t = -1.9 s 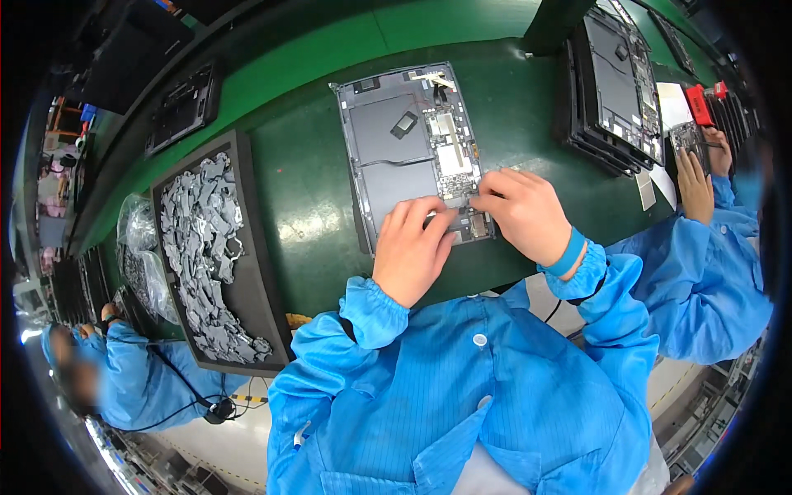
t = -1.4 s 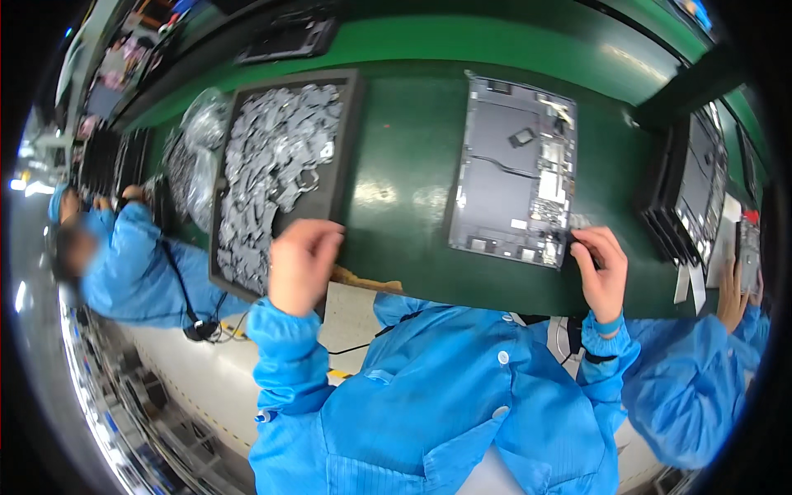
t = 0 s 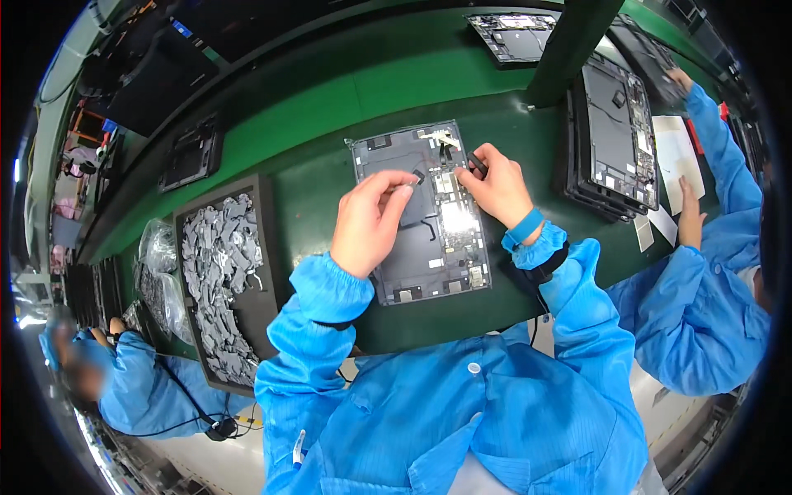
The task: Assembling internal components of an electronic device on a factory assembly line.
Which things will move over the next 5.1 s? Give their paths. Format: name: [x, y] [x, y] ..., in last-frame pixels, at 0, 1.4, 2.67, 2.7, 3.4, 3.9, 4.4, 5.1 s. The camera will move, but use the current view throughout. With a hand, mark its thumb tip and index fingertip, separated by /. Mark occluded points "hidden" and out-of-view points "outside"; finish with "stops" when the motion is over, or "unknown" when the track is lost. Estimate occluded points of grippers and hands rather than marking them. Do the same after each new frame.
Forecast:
black tweezers: [476, 163] [505, 164] [507, 163] [507, 163] [507, 162] [508, 162] [496, 176] [475, 172]
small gray flex-cable piece: [416, 178] [450, 172] [451, 169] [451, 169] [454, 163] [456, 161] [453, 160] [442, 143]
left hand: [407, 189]/[409, 179] [453, 175]/[455, 165] [450, 183]/[452, 169] [450, 183]/[452, 169] [451, 183]/[463, 169] [449, 180]/[463, 168] [449, 182]/[462, 169] [425, 170]/[426, 151]
right hand: [461, 170]/[476, 163] [491, 162]/[493, 160] [490, 161]/[496, 158] [491, 161]/[496, 158] [489, 161]/[495, 159] [488, 160]/[494, 157] [496, 177]/[495, 168] [483, 178]/[479, 166]

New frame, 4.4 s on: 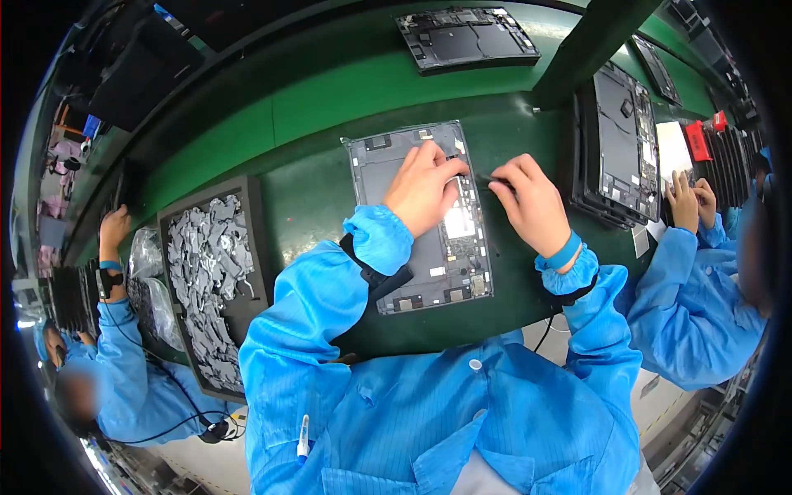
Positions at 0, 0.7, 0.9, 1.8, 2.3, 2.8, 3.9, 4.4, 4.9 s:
open gray tablet chassis: [421, 218] [421, 218] [421, 217] [209, 125] [178, 150] stops
open gray tablet chassis: [468, 40] [468, 40] [468, 40] [468, 40] [433, 32] [420, 43] [407, 218] stops
black tweezers: [500, 181] [478, 175] [496, 207] [490, 249] [488, 255] [506, 249] [463, 262] [477, 265] [500, 251]
small gray flex-cable piece: [454, 161] [444, 144] [444, 144] hidden hidden hidden hidden hidden hidden
left hand: [450, 185]/[464, 171] [426, 172]/[429, 153] [367, 206]/[354, 198] [189, 133]/[186, 145] [385, 61]/[357, 62] [333, 45]/[336, 45] [432, 279]/[438, 267] [439, 297]/[453, 274] [441, 289]/[455, 269]
right hand: [500, 182]/[500, 173] [486, 182]/[482, 170] [485, 216]/[484, 201] [473, 251]/[469, 246] [470, 252]/[465, 248] [503, 252]/[497, 246] [473, 269]/[465, 260] [471, 272]/[465, 260] [484, 253]/[487, 245]

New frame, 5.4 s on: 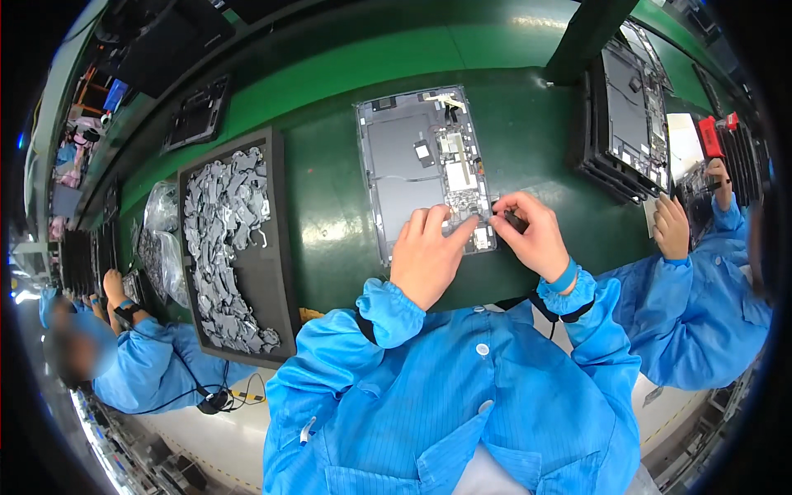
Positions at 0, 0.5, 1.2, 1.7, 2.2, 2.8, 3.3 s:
black tweezers: [511, 219] [494, 220] [498, 213] [501, 208] [518, 186] [486, 133] [497, 126]
small gray flex-cable piece: hidden hidden hidden [238, 250] [208, 254] [416, 177] [443, 126]
left hand: [459, 245]/[473, 219] [465, 257]/[460, 222] [456, 259]/[450, 226] [245, 257]/[236, 245] [199, 257]/[199, 252] [400, 171]/[400, 160] [437, 109]/[444, 101]
right hand: [495, 223]/[500, 208] [500, 226]/[494, 216] [488, 231]/[479, 224] [494, 210]/[489, 199] [508, 187]/[508, 168] [469, 137]/[482, 132] [482, 129]/[483, 135]

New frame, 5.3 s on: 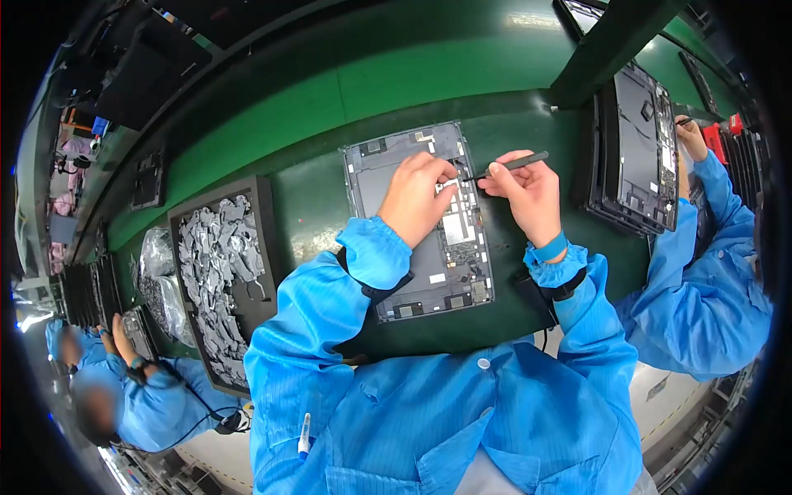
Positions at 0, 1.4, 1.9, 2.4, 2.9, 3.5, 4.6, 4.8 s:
open gray tablet chassis: [420, 223] [420, 223] [420, 223] [420, 223] [420, 223] [417, 228] [299, 95] [299, 95]
black tweezers: [514, 165] [510, 164] [512, 170] [512, 163] [474, 177] [493, 217] [500, 261] [498, 268]
small gray flex-cable piece: [450, 174] [451, 163] [452, 165] [451, 151] [451, 148] [443, 140] hidden hidden
left hand: [453, 187]/[451, 172] [452, 188]/[464, 172] [453, 190]/[466, 173] [450, 187]/[464, 171] [454, 188]/[466, 171] [369, 229]/[350, 214] [328, 142]/[352, 191] outside/[361, 455]
right hand: [494, 166]/[496, 160] [492, 164]/[495, 159] [492, 168]/[495, 163] [510, 170]/[508, 158] [494, 187]/[481, 178] [478, 223]/[479, 213] [485, 263]/[483, 259] [484, 267]/[485, 260]

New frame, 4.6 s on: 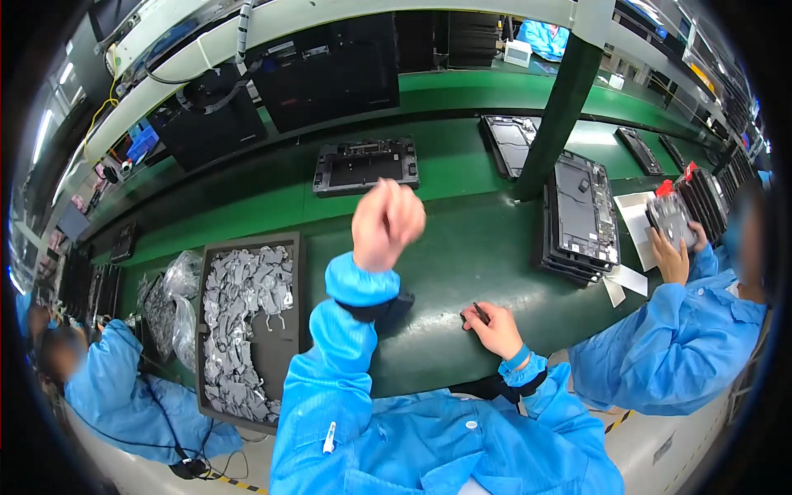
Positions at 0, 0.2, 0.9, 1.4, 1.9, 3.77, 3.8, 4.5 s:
open gray tablet chassis: [510, 144] [510, 144] [510, 144] [510, 144] [510, 144] [455, 146] [460, 148] [448, 155]
black tweezers: [479, 313] [477, 318] [484, 321] [480, 319] [479, 321] [457, 325] stops
left hand: [379, 190]/[387, 219] [354, 435]/[377, 391] [204, 467]/[267, 468] [196, 356]/[258, 398] [230, 418]/[311, 443] [425, 160]/[405, 164] [433, 163]/[409, 163] [395, 165]/[401, 168]
right hand: [466, 314]/[465, 314] [466, 317]/[467, 314] [473, 319]/[471, 311] [473, 314]/[470, 312] [469, 321]/[469, 313] [455, 326]/[454, 316] stops

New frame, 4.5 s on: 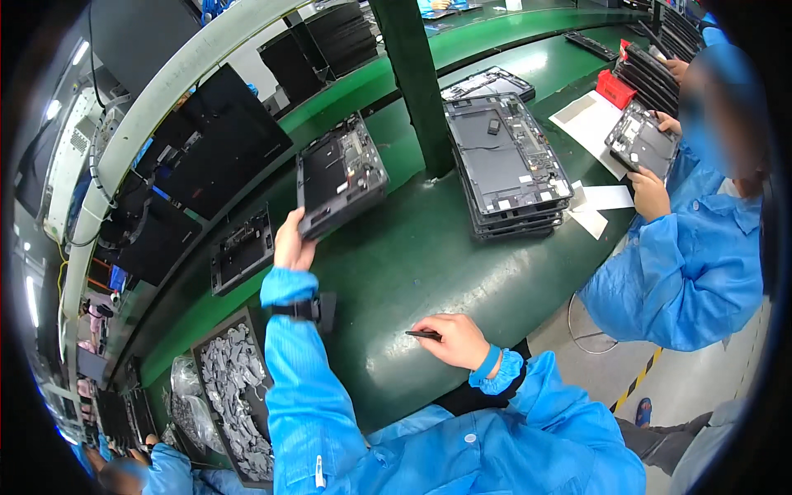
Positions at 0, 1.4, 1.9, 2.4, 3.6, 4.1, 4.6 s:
open gray tablet chassis: [338, 173] [512, 133] stops
black tweezers: [424, 334] [438, 314] [389, 265] [404, 248] [378, 295] [377, 303] [389, 282]
left hand: [298, 207]/[307, 206] [389, 204]/[401, 202] [373, 255]/[390, 253] [377, 253]/[387, 248] [364, 270]/[381, 270] [412, 433]/[417, 431] outside
right hand: [421, 338]/[418, 329] [420, 319]/[419, 321] [377, 266]/[382, 271] [386, 256]/[383, 260] [365, 288]/[373, 299] [362, 297]/[367, 302] [379, 285]/[385, 291]

